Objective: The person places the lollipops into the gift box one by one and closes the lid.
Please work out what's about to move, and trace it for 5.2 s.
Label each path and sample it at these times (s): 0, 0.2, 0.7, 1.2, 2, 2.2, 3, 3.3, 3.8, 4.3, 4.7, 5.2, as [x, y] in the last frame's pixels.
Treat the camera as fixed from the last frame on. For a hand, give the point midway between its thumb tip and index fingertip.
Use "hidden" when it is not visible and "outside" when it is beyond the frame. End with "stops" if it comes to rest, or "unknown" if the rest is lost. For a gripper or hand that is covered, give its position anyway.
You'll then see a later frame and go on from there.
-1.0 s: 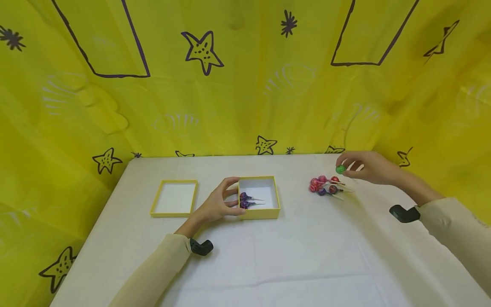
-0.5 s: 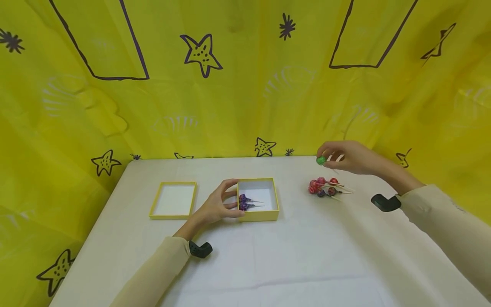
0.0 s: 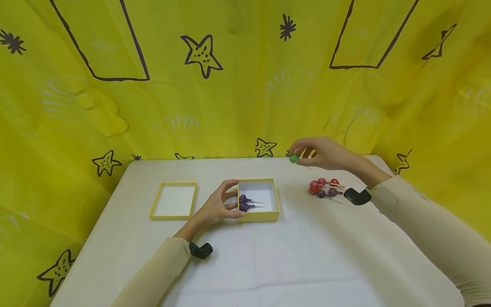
green lollipop: [294, 158] [281, 160] [259, 169] [252, 182] [247, 189] stops
right hand: [298, 160] [286, 163] [263, 172] [255, 184] [249, 191] [248, 191] [245, 192] [246, 191] [246, 192] [249, 193] [255, 192] [275, 184]

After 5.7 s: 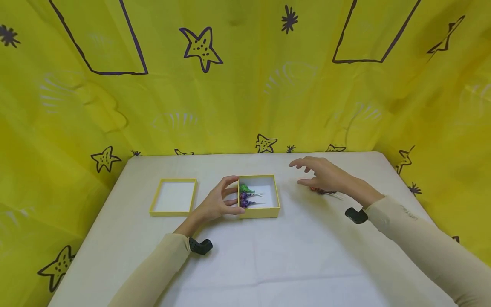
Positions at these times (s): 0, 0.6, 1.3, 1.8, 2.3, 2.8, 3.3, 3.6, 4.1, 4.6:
red lollipop: [314, 187] [314, 187] [313, 186] [313, 186] [312, 184] [308, 176] [301, 167] [296, 164] [281, 163] [260, 171]
right hand: [298, 176] [314, 183] [318, 188] [318, 188] [316, 188] [313, 180] [306, 170] [301, 167] [284, 166] [264, 174]

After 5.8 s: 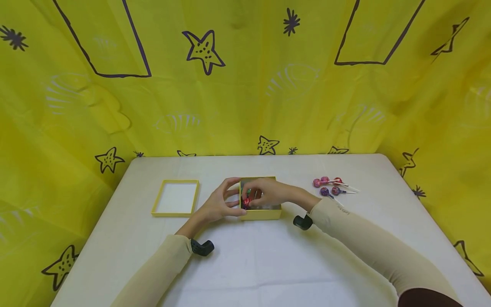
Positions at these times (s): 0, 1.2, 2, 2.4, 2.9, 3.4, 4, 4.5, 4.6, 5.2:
right hand: [251, 204] [250, 206] [251, 206] [252, 203] [267, 187] [297, 179] [318, 183] [325, 190] [325, 192] [326, 194]

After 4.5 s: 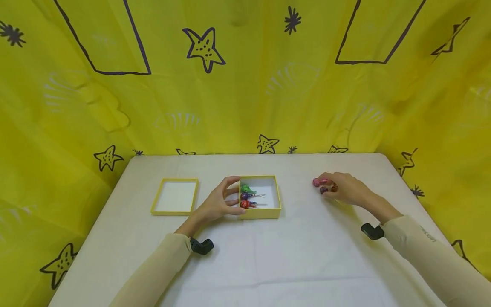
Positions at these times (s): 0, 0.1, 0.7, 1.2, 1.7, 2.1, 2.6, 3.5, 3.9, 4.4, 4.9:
dark purple lollipop: [324, 190] [324, 190] [324, 190] [324, 190] [324, 190] [320, 186] [308, 177] [275, 169] [260, 178] [252, 186] [247, 194]
right hand: [324, 189] [325, 191] [326, 194] [326, 194] [326, 194] [322, 190] [311, 181] [278, 173] [262, 181] [254, 189] [250, 196]

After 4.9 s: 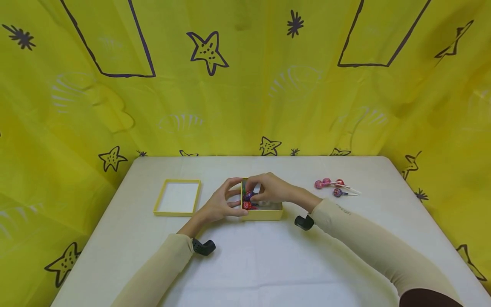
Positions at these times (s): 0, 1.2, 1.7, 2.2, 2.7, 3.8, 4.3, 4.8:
right hand: [252, 197] [250, 199] [250, 199] [253, 196] [259, 191] [310, 179] [326, 184] [339, 191]

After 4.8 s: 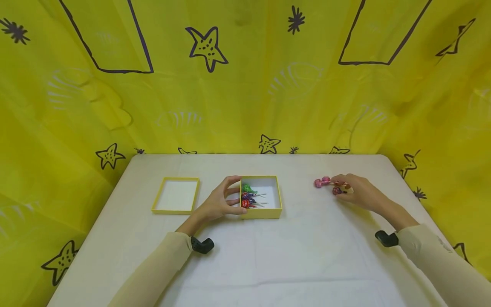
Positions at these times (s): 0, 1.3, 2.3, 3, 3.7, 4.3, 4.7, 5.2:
purple and pink lollipop: [337, 190] [337, 191] [336, 187] [325, 172] [308, 161] [287, 158] [274, 163] [257, 176]
right hand: [338, 190] [339, 193] [340, 192] [329, 176] [313, 164] [292, 161] [278, 165] [260, 178]

